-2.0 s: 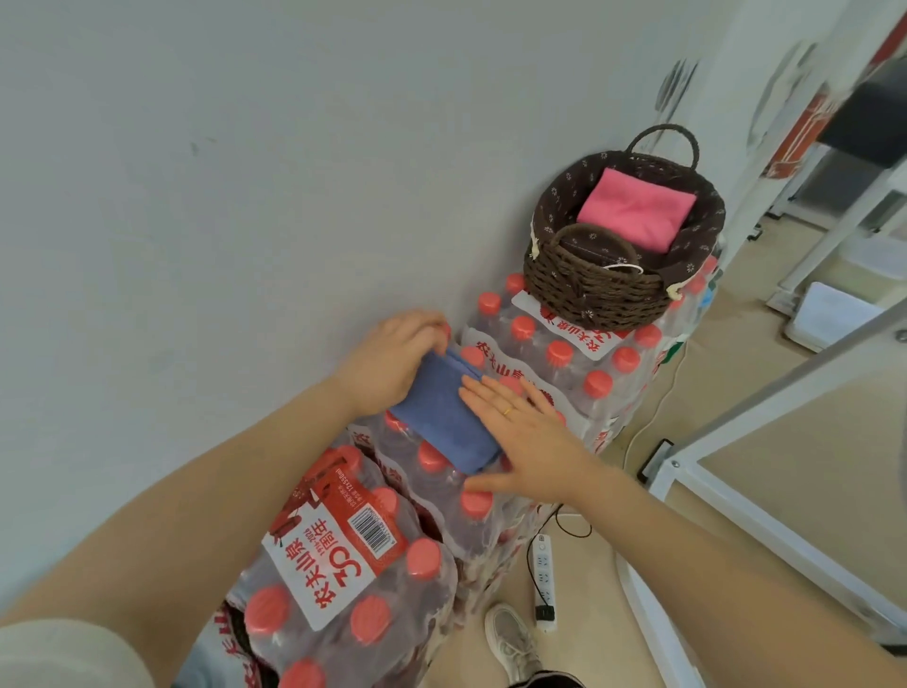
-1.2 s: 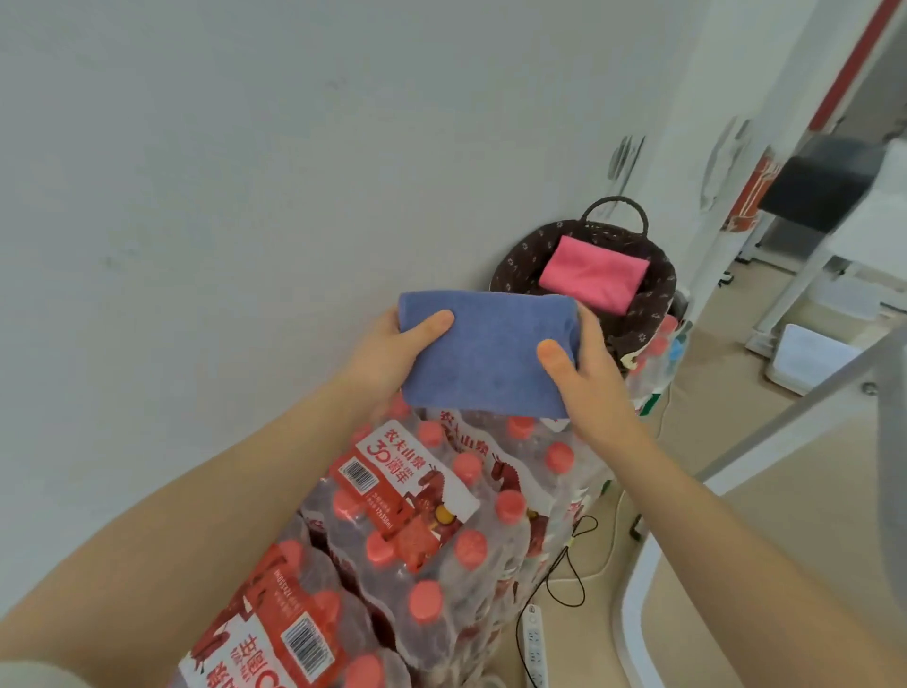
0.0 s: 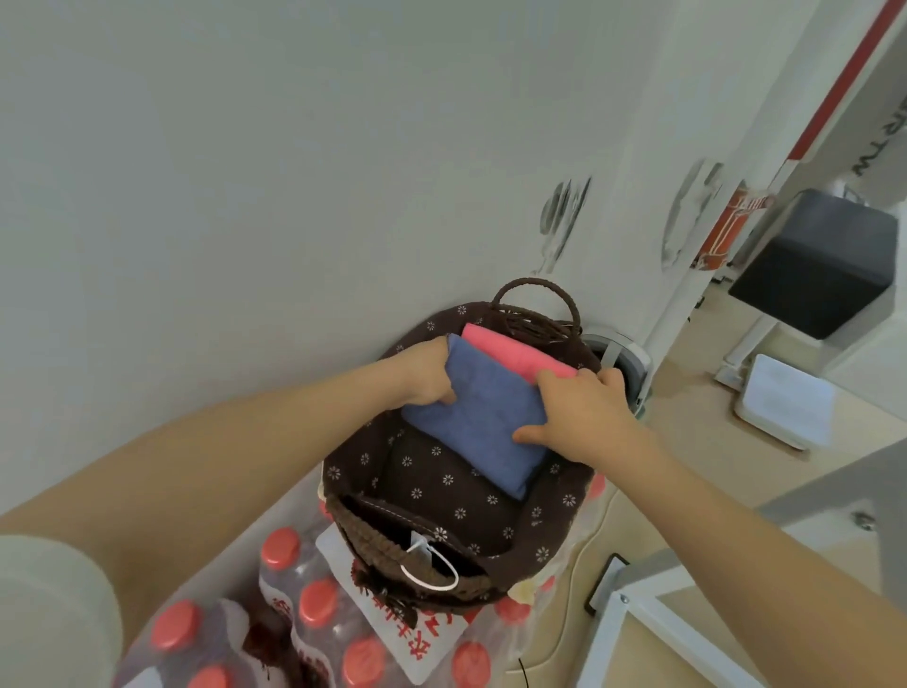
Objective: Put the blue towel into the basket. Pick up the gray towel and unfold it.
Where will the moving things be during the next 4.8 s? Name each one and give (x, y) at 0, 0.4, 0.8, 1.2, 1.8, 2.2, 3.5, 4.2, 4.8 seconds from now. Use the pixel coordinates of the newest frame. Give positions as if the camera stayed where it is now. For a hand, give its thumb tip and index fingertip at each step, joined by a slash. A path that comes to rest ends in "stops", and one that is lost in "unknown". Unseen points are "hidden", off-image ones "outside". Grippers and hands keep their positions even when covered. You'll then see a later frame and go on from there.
blue towel: (489, 411) (494, 389) (487, 388) (491, 417) stops
left hand: (453, 388)/(455, 364) (475, 419)/(468, 389) (449, 405)/(469, 380) outside/(18, 675) unknown
right hand: (511, 422)/(542, 388) (508, 443)/(502, 425) (497, 425)/(498, 409) outside unknown

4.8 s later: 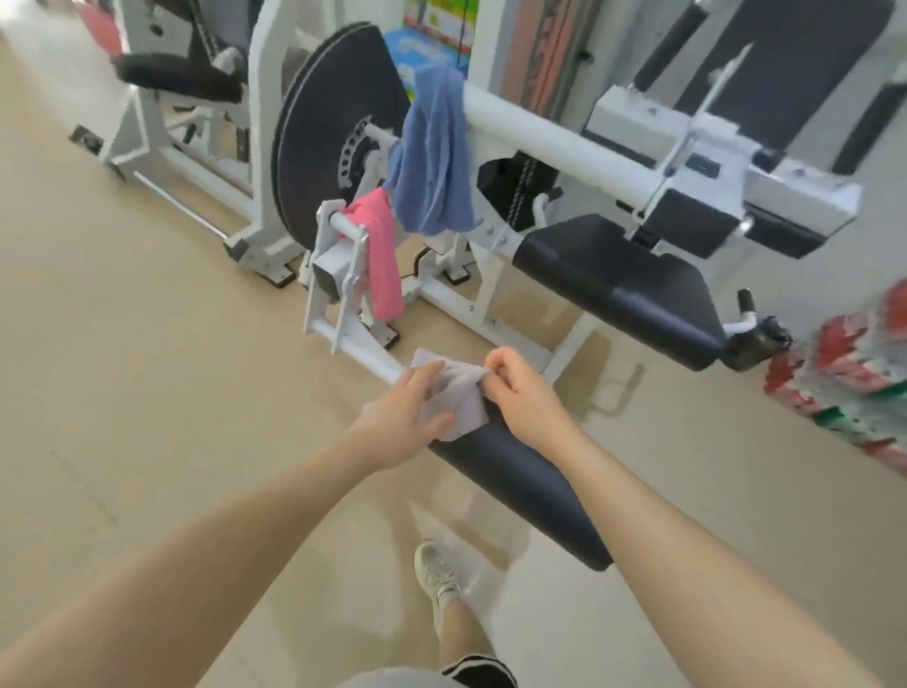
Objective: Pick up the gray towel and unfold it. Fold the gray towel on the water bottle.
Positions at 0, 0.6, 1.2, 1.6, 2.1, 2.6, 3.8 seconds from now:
gray towel: (453, 394) (845, 634) outside outside outside outside outside
left hand: (456, 410)/(442, 356) outside outside outside outside outside outside
right hand: (482, 368)/(480, 378) outside outside outside outside outside outside

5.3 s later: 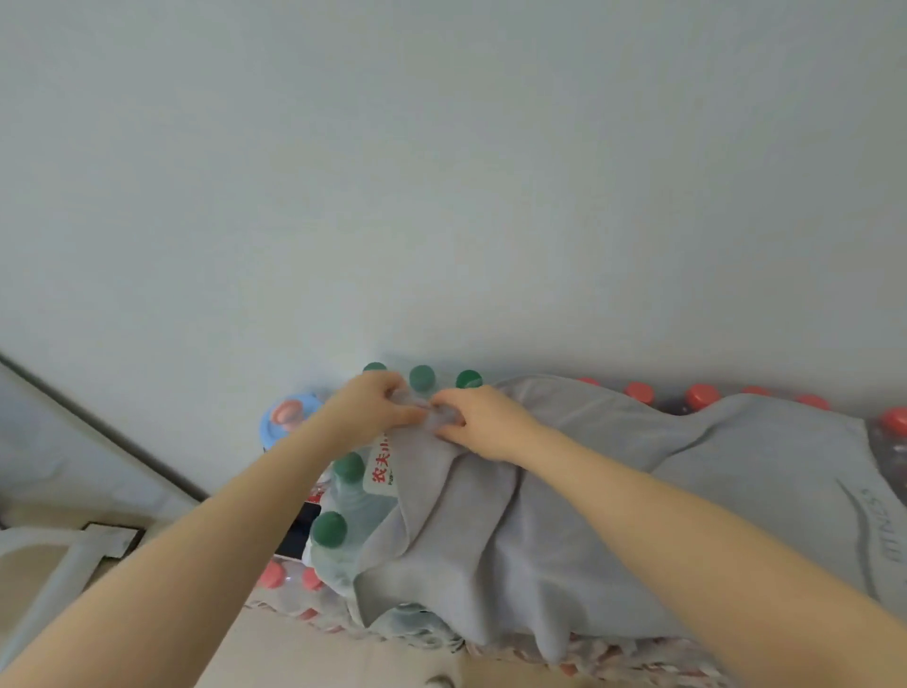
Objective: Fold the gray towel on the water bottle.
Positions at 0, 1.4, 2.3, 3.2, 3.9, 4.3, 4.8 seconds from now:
gray towel: (638, 511) (605, 526) (670, 593) (751, 542) (703, 520) (704, 516) (699, 601)
left hand: (428, 409)/(403, 411) (339, 561)/(318, 550) (622, 581)/(617, 600) (860, 625)/(875, 642) (781, 575)/(800, 591) (805, 575)/(806, 594) (788, 501)/(822, 492)
right hand: (435, 425)/(427, 399) (426, 571)/(404, 535) (726, 640)/(715, 582) outside/(906, 644) (803, 599)/(774, 545) (800, 593)/(770, 528) (744, 568)/(761, 521)

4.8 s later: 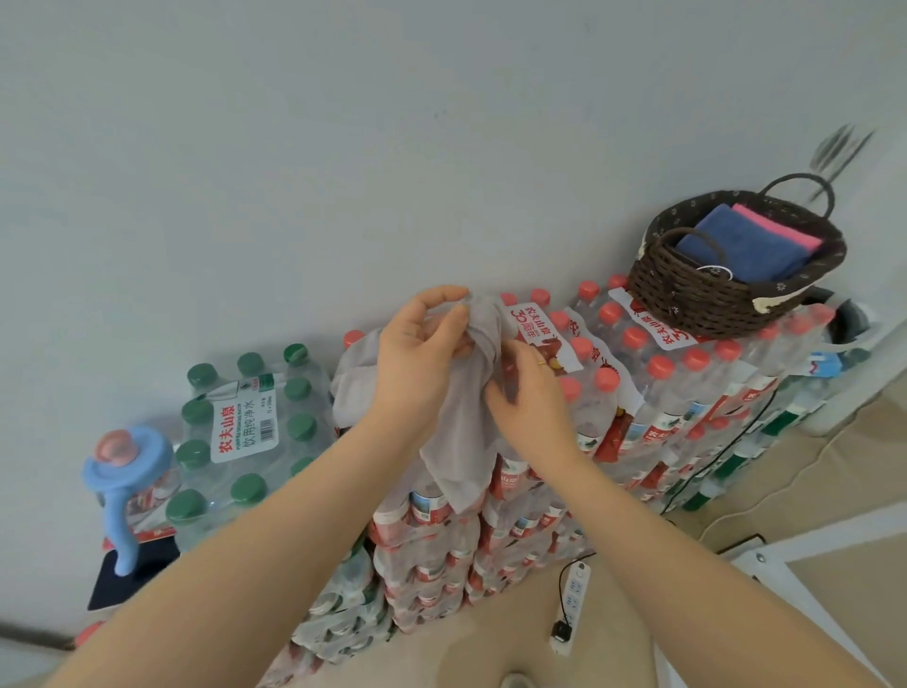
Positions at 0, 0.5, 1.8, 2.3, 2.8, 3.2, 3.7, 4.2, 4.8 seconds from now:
gray towel: (453, 397) (425, 434) (567, 551) (486, 408) (475, 388) (473, 373) (486, 375) (489, 383) (501, 382)
left hand: (461, 307)/(469, 292) (439, 346)/(448, 318) (382, 480)/(388, 472) (358, 338)/(361, 343) (360, 299)/(358, 307) (473, 333)/(454, 320) (391, 410)/(371, 414) (420, 464)/(398, 480) (440, 457)/(436, 467)
right hand: (481, 375)/(485, 346) (452, 380)/(453, 364) (716, 406)/(713, 401) (566, 303)/(573, 301) (538, 263)/(531, 273) (477, 353)/(465, 324) (586, 364)/(583, 342) (583, 405)/(581, 401) (624, 390)/(623, 372)

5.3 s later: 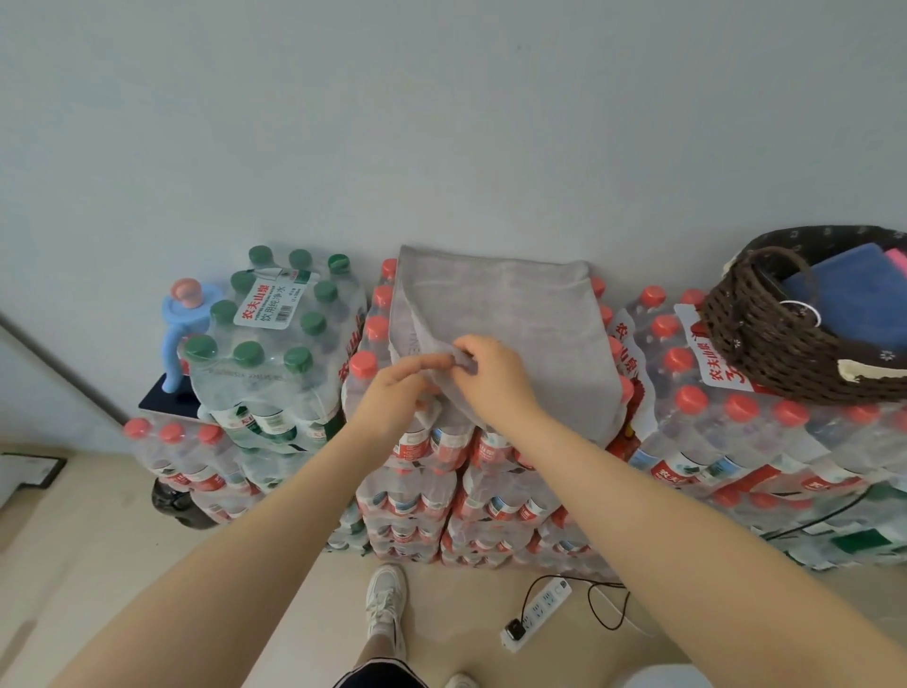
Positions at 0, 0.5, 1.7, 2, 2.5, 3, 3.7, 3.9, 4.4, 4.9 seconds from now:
gray towel: (507, 338) (502, 334) (489, 340) (491, 338) (490, 340) (497, 335) (513, 347) (507, 334) (508, 309) (501, 322)
left hand: (423, 384)/(459, 365) (426, 394)/(417, 385) (385, 372)/(403, 382) (398, 368)/(413, 377) (394, 373)/(377, 356) (372, 379)/(379, 375) (396, 359)/(405, 360) (402, 380)/(412, 341) (420, 258)/(429, 263) (420, 258)/(416, 278)
right hand: (449, 361)/(449, 362) (466, 358)/(451, 363) (445, 422)/(454, 375) (494, 424)/(486, 408) (487, 395)/(475, 386) (642, 404)/(646, 404) (669, 392)/(664, 379) (665, 359)/(655, 352) (626, 268)/(626, 289) (600, 276)/(592, 287)

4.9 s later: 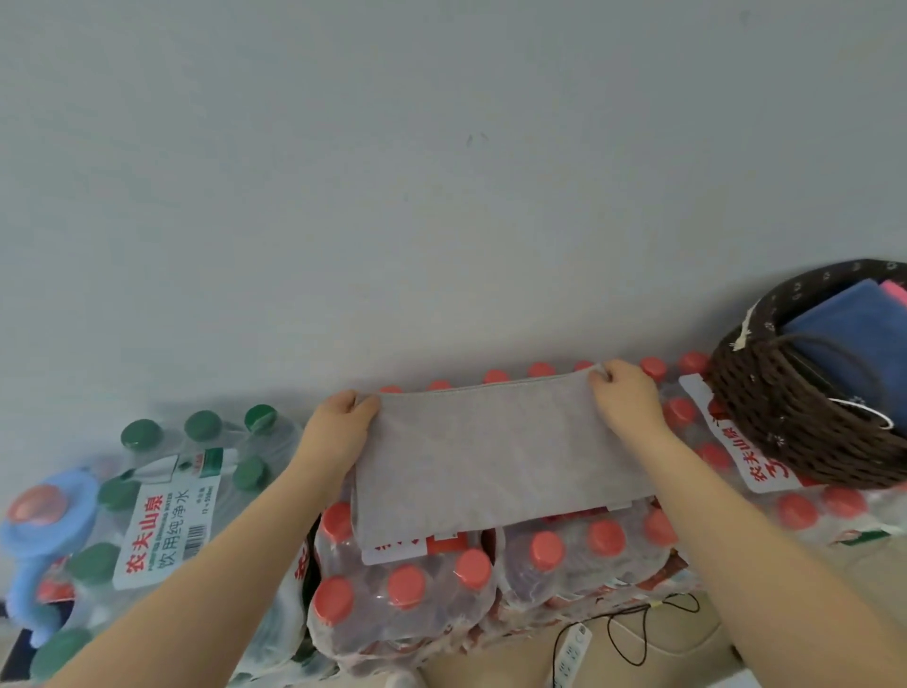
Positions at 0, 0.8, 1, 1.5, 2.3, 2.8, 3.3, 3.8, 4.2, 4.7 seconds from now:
gray towel: (496, 457) (512, 474) (511, 474) (506, 472) (500, 463) (494, 464) (484, 444) (494, 445) (487, 445) (535, 441)
left hand: (374, 396)/(373, 419) (584, 366)/(565, 359) (589, 377)/(572, 369) (590, 362)/(589, 345) (419, 409)/(411, 409) (393, 421)/(374, 411) (384, 384)/(367, 375) (487, 490)/(445, 387) (557, 458)/(503, 380) (624, 441)/(594, 377)
right hand: (599, 368)/(592, 384) (604, 419)/(614, 409) (604, 409)/(607, 405) (613, 398)/(614, 397) (589, 377)/(604, 393) (575, 374)/(583, 381) (594, 358)/(596, 383) (534, 423)/(548, 372) (612, 403)/(613, 427) (643, 405)/(648, 411)

